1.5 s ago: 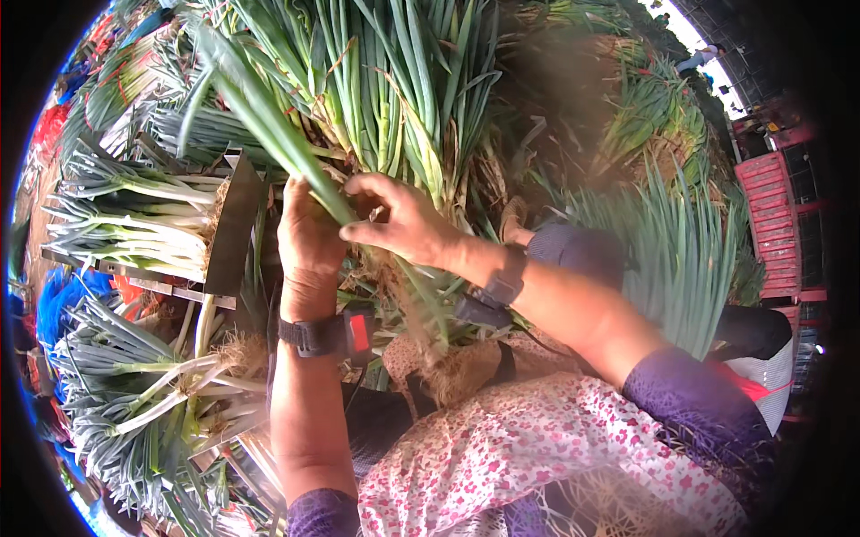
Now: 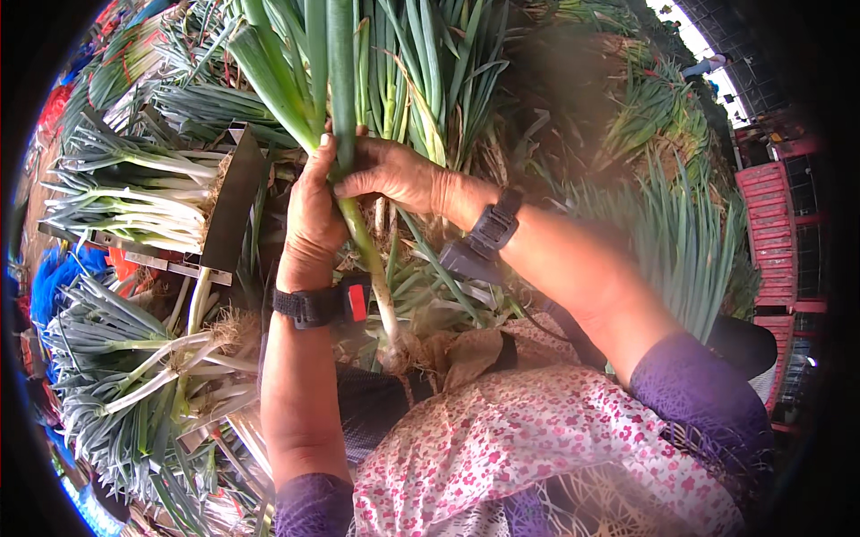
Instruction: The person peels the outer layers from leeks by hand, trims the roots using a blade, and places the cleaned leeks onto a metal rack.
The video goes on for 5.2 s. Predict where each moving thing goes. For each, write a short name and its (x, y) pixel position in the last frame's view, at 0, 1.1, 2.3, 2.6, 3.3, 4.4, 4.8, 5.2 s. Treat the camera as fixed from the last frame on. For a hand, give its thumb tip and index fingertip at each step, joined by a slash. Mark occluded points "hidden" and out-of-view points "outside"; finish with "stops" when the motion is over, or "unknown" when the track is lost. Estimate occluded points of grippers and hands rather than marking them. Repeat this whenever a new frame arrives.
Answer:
leek with green leaves and white stalk: (329, 168) (317, 158) (315, 166) (306, 178) (251, 168) (270, 176) (199, 198) (91, 254)
left hand: (323, 139)/(345, 124) (243, 136)/(294, 117) (281, 134)/(306, 123) (276, 138)/(296, 132) (227, 137)/(235, 137) (186, 151)/(200, 149) (183, 164)/(196, 162) (165, 169)/(134, 189)
right hand: (337, 192)/(324, 170) (359, 208)/(352, 199) (358, 195)/(361, 182) (353, 201)/(352, 184) (448, 282)/(441, 253) (442, 294)/(430, 226) (486, 269)/(481, 242) (292, 221)/(278, 201)

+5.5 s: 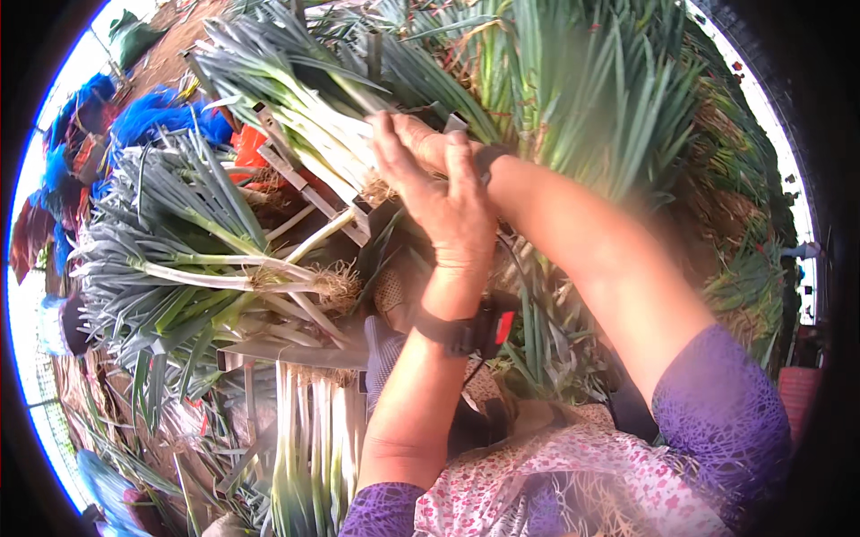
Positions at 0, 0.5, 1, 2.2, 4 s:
leek with green leaves and white stalk: (374, 105) (336, 104) (336, 104) hidden hidden
slender leek with a dry leaf: hidden hidden hidden (550, 257) (544, 174)
left hand: (465, 134)/(388, 113) (468, 141)/(398, 120) (460, 144)/(394, 125) (474, 167)/(475, 160) (534, 188)/(529, 178)
right hand: (373, 127)/(357, 113) (306, 98)/(308, 92) (368, 179)/(374, 168) (554, 265)/(552, 266) (518, 332)/(519, 332)

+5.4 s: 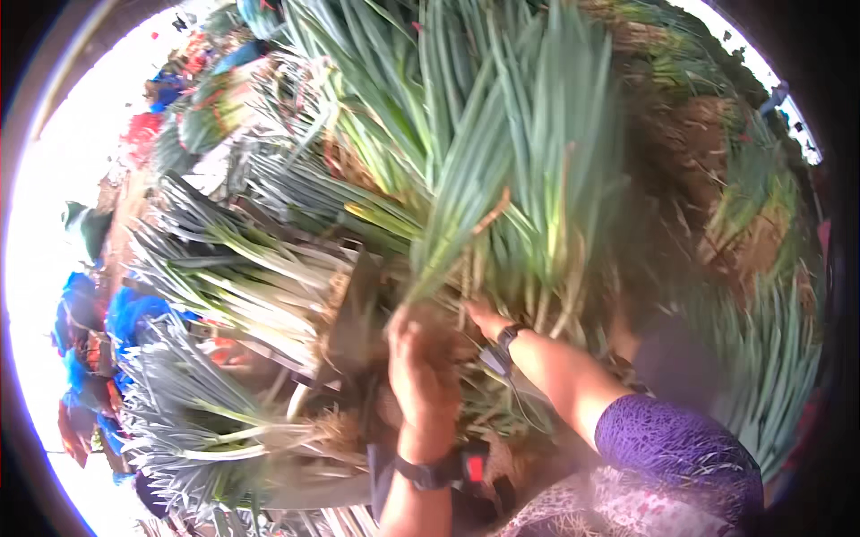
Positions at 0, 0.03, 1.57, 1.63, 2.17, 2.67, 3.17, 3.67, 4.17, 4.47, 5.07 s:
slender leek with a dry leaf: (430, 275) (447, 265) hidden hidden hidden hidden hidden hidden hidden hidden hidden
leek with thin curved stalk: hidden hidden (710, 377) (690, 381) (596, 385) (591, 438) (550, 418) (419, 428) (592, 444) (576, 442) (542, 455)
left hand: (403, 317)/(401, 297) (410, 322)/(408, 302) (725, 396)/(729, 348) (703, 389)/(705, 340) (603, 395)/(637, 331) (599, 404)/(598, 332) (549, 356)/(544, 340) (317, 402)/(324, 329) (509, 510)/(659, 355) (509, 482)/(641, 356) (455, 489)/(541, 417)
right hand: (458, 294)/(468, 280) (459, 295)/(467, 285) (688, 426)/(665, 421) (678, 410)/(651, 413) (600, 412)/(582, 418) (598, 398)/(598, 386) (583, 436)/(581, 405) (605, 425)/(603, 412) (602, 435)/(561, 455) (581, 443)/(554, 456) (574, 462)/(577, 453)

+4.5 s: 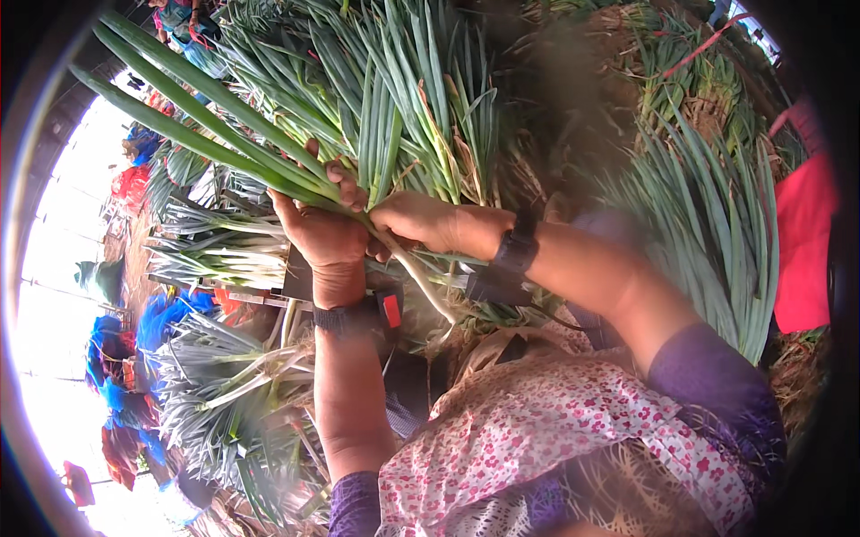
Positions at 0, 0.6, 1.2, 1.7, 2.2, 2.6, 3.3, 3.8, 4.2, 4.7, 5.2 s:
leek with thin curved stalk: (336, 204) (310, 204) (326, 224) (319, 217) (273, 241) (226, 276) (263, 268) (327, 214) (218, 213) (234, 237) (234, 237)
left hand: (265, 187)/(314, 141) (252, 193)/(283, 172) (288, 193)/(303, 181) (295, 207)/(303, 199) (240, 229)/(253, 223) (197, 261)/(208, 262) (251, 256)/(247, 252) (304, 217)/(288, 211) (274, 237)/(253, 255) (286, 235)/(286, 242) (305, 238)/(305, 235)
right hand: (372, 226)/(367, 246) (378, 245)/(374, 236) (377, 246)/(378, 229) (374, 225)/(376, 223) (447, 300)/(442, 292) (559, 313)/(567, 307) (485, 308)/(477, 305) (365, 260)/(355, 246) (231, 232)/(231, 220) (282, 217)/(280, 212) (461, 211)/(463, 215)

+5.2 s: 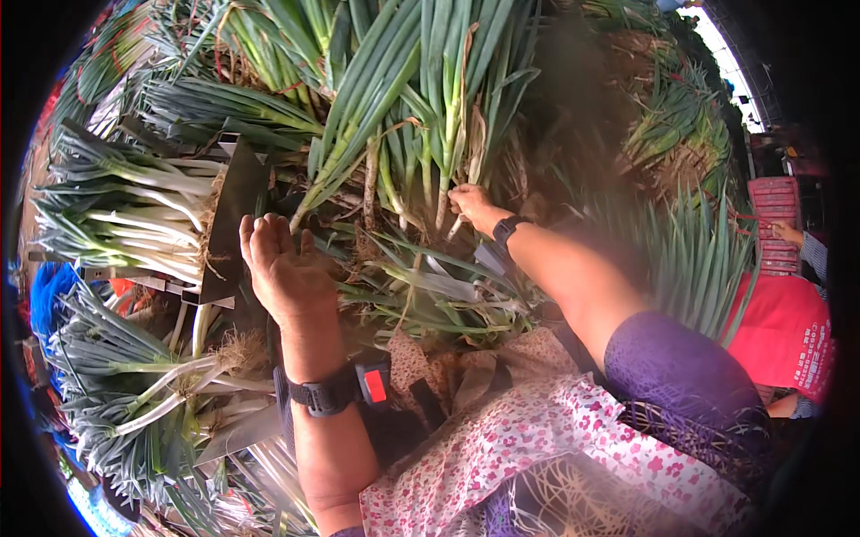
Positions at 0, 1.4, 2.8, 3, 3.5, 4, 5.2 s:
thick leek with bushy roots: (453, 121) (371, 189) (255, 212) (299, 192) (332, 190) (309, 185) (319, 202)
left hand: (253, 230)/(247, 216) (358, 221)/(371, 194) (203, 206)/(217, 178) (240, 194)/(287, 170) (319, 213)/(311, 175) (263, 198)/(278, 166) (259, 211)/(308, 188)
right hand: (444, 194)/(445, 200) (422, 242)/(420, 239) (534, 318)/(534, 301) (426, 265)/(423, 238) (354, 244)/(358, 231) (357, 241)/(355, 231) (365, 261)/(362, 253)

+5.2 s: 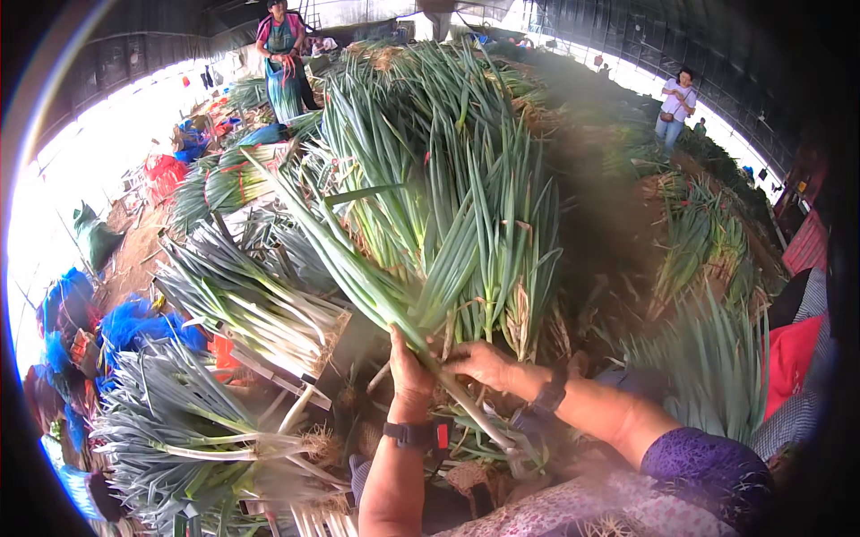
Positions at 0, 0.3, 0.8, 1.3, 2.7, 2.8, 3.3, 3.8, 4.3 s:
thick leek with bushy roots: (414, 342) (406, 346) (383, 350) (391, 351) (402, 342) (362, 337) (398, 364) outside outside
left hand: (388, 326)/(416, 321) (375, 325)/(406, 328) (343, 317)/(376, 316) (361, 313)/(382, 315) (385, 314)/(391, 307) (347, 314)/(355, 317) (390, 365)/(383, 358) outside outside
right hand: (442, 368)/(440, 366) (473, 401)/(479, 402) (500, 394)/(498, 394) (470, 353)/(462, 364) (527, 460)/(521, 441) (561, 452)/(556, 440) (507, 426)/(497, 404) (509, 402)/(505, 398) (527, 424)/(525, 424)

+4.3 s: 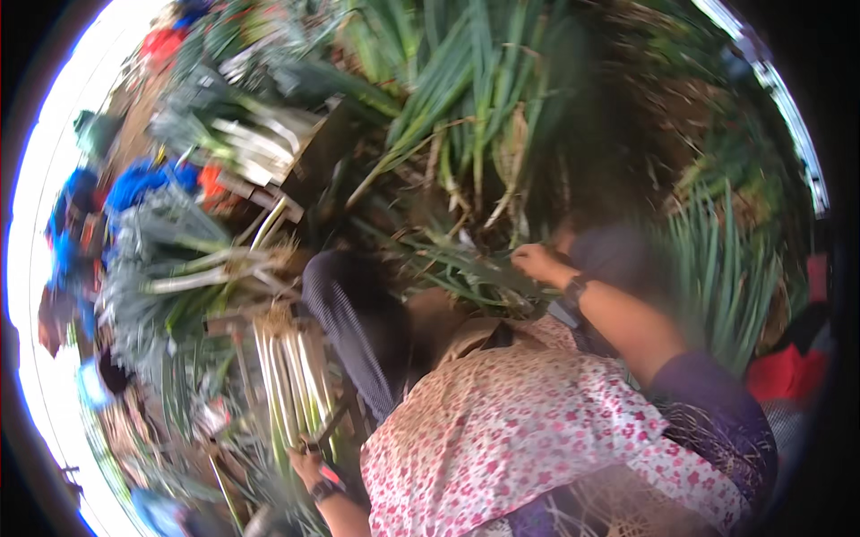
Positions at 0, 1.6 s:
left hand: (295, 461)/(292, 458) (409, 119)/(406, 114)
right hand: (500, 260)/(499, 260) (426, 91)/(425, 90)

